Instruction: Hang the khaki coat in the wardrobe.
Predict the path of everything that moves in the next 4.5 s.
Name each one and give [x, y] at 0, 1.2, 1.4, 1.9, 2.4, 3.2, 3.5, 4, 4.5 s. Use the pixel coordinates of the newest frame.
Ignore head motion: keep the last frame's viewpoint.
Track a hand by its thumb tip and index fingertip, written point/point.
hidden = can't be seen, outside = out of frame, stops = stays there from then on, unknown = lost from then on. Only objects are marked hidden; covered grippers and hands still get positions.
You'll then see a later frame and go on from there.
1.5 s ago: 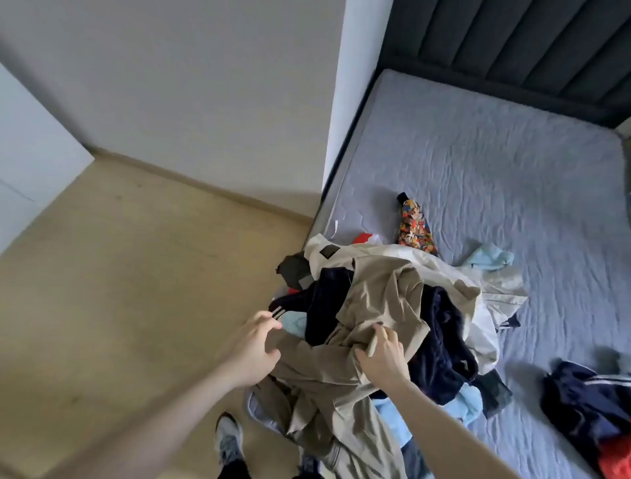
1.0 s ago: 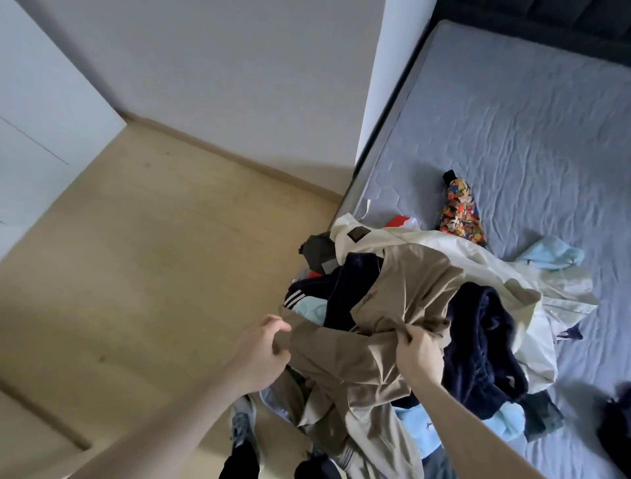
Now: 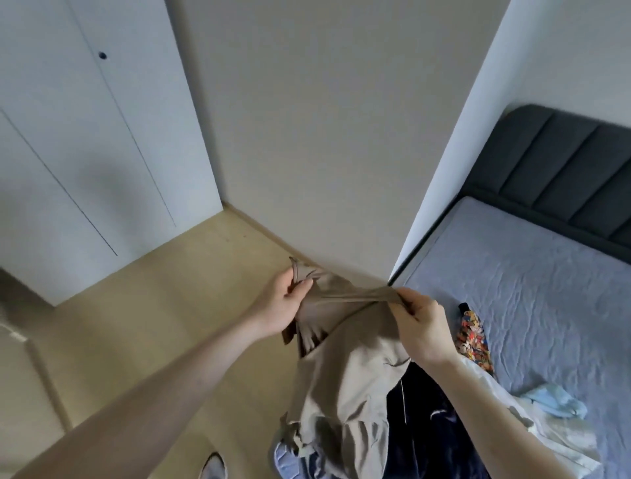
khaki coat: [343, 370] [58, 199] [33, 162] [55, 103] [43, 93] [17, 83] [32, 112] [21, 134] [15, 136]
white wardrobe door: [39, 217] [39, 217] [39, 217] [39, 217] [39, 217] outside outside outside outside
white wardrobe door: [74, 128] [74, 128] [74, 128] [74, 128] [74, 128] [74, 128] [74, 128] [41, 52] [44, 53]
left hand: [309, 279]/[314, 283] [51, 125]/[19, 132] [51, 94]/[20, 101] outside outside outside outside outside outside
right hand: [393, 299]/[378, 303] [126, 157]/[139, 132] [68, 125]/[66, 121] [42, 55]/[62, 64] [17, 24]/[22, 30] outside outside outside outside

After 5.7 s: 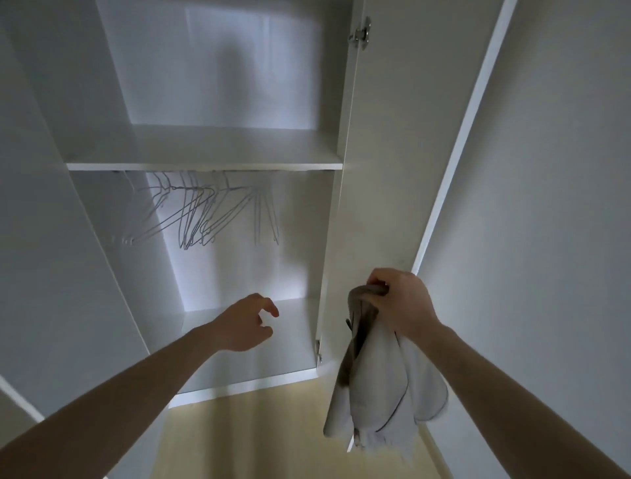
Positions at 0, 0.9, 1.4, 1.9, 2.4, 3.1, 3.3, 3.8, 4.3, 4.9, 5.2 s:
khaki coat: [382, 375] [290, 441] [267, 405] [212, 335] [176, 286] [205, 252] [206, 252] [186, 278] [149, 306] [156, 290] [159, 287]
white wire hanger: [272, 212] [272, 212] [272, 212] [272, 212] [272, 212] [269, 209] [272, 200] [279, 230] [221, 274] [199, 247] [193, 246]
left hand: [269, 329]/[278, 316] [270, 407]/[272, 410] [196, 338]/[197, 329] [192, 252]/[183, 259] [172, 214]/[179, 227] [177, 213]/[182, 220] [177, 211]/[182, 219] [169, 222]/[167, 235] [148, 231]/[153, 240] [150, 201]/[157, 207] [145, 192]/[155, 195]
right hand: [367, 291]/[374, 294] [293, 330]/[298, 332] [317, 360]/[334, 356] [264, 305]/[284, 328] [267, 265]/[276, 264] [272, 218]/[271, 225] [280, 208]/[274, 217] [291, 252]/[282, 257] [275, 284]/[271, 308] [261, 259]/[263, 290] [256, 257]/[260, 289]

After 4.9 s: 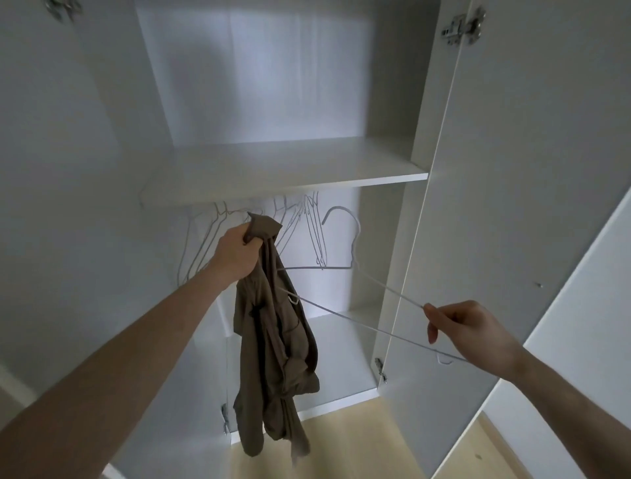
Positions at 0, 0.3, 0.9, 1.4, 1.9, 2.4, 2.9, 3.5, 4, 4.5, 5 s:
khaki coat: [274, 341] [280, 340] [286, 338] [319, 326] [325, 315] [311, 300] [304, 303] [301, 292] [310, 284] [322, 334] [392, 343]
white wire hanger: [355, 296] [357, 298] [345, 294] [351, 267] [358, 223] [334, 217] [305, 244] [303, 190] [310, 224] [307, 240] [383, 250]
left hand: [255, 237]/[261, 242] [250, 228]/[257, 229] [272, 212]/[282, 217] [288, 226]/[293, 222] [291, 179]/[269, 187] [266, 162]/[247, 176] [257, 212]/[247, 224] [252, 200]/[248, 223] [259, 214]/[253, 238] [293, 255]/[297, 267] [317, 267]/[327, 248]
right hand: [424, 303]/[435, 342] [426, 302]/[438, 343] [407, 304]/[414, 339] [393, 285]/[413, 329] [358, 341]/[361, 350] [385, 310]/[383, 311] [435, 149]/[433, 160] [332, 301]/[322, 297] [391, 226]/[395, 241] [382, 279]/[382, 297] [441, 308]/[433, 324]

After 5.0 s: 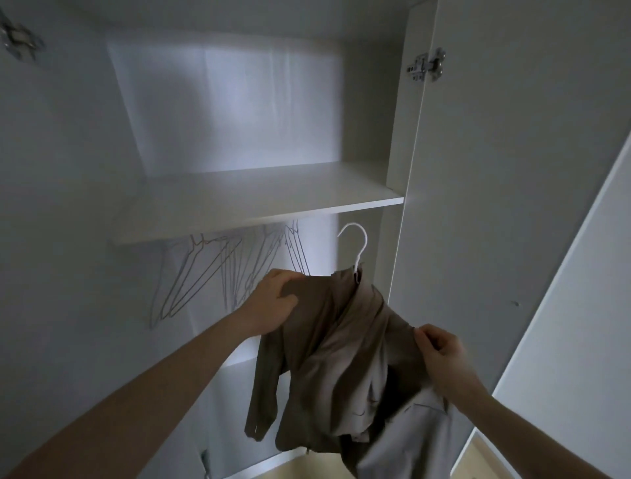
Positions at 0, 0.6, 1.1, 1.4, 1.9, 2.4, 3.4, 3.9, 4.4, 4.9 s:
khaki coat: [350, 380] [376, 362] [352, 310] [336, 296] [333, 301] [333, 300] [332, 290] stops
white wire hanger: [355, 277] [367, 254] [352, 216] hidden hidden hidden hidden hidden hidden hidden
white wire hanger: hidden [302, 256] [302, 256] [302, 256] [302, 256] [302, 256] [292, 254] [284, 254] [287, 256] [319, 246]
left hand: [293, 295]/[302, 276] [275, 225]/[273, 203] [277, 211]/[259, 202] [261, 203]/[259, 188] [276, 206]/[259, 202] stops
right hand: [415, 332]/[408, 348] [394, 303]/[385, 311] [370, 253]/[363, 259] [358, 237]/[352, 241] [355, 249]/[352, 255] [344, 259]/[345, 248] [286, 264]/[287, 269] [270, 253]/[277, 261] [287, 253]/[283, 261] [319, 257]/[313, 261]

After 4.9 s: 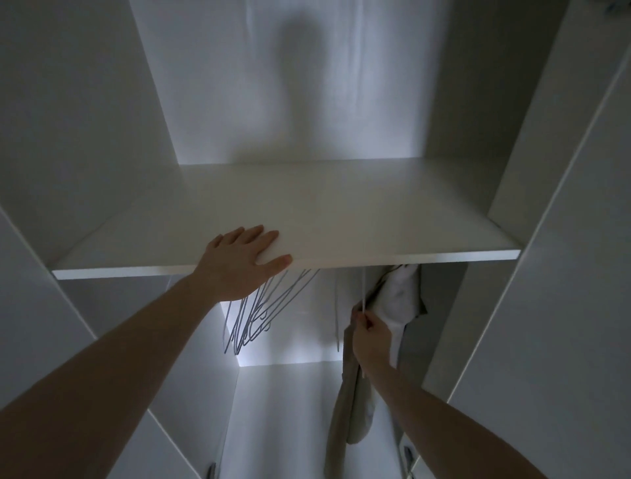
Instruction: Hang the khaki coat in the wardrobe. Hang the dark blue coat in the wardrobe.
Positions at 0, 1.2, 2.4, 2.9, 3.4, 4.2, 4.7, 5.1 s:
left hand: [288, 260]/[276, 228] outside/[345, 430] unknown
right hand: [363, 317]/[352, 322] outside unknown

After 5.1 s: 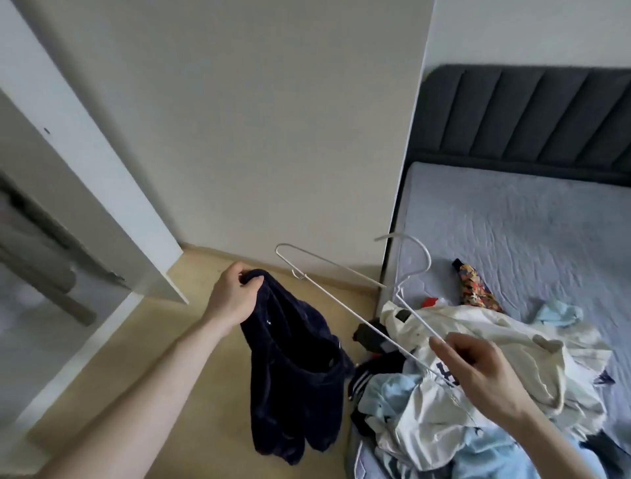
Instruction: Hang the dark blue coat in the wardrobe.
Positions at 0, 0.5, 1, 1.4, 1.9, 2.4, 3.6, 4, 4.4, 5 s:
dark blue velvet coat: [294, 370] [168, 352] [197, 354] [205, 344] [158, 315] [126, 313] [160, 304] [113, 329] [14, 324] outside
white wire hanger: [370, 306] [279, 331] [215, 322] [243, 304] [198, 255] [127, 225] [124, 236] [47, 281] outside outside
left hand: [261, 273]/[256, 282] [142, 263]/[140, 260] [133, 226]/[126, 226] [167, 250]/[185, 245] [107, 204]/[113, 217] [6, 192]/[16, 207] [25, 228]/[38, 249] outside outside outside
right hand: [432, 341]/[464, 372] [341, 337]/[366, 363] [264, 312]/[296, 335] [278, 305]/[316, 334] [310, 324]/[300, 322] [269, 306]/[275, 301] [231, 215]/[225, 206] [142, 239]/[163, 251] [31, 248]/[55, 260] outside

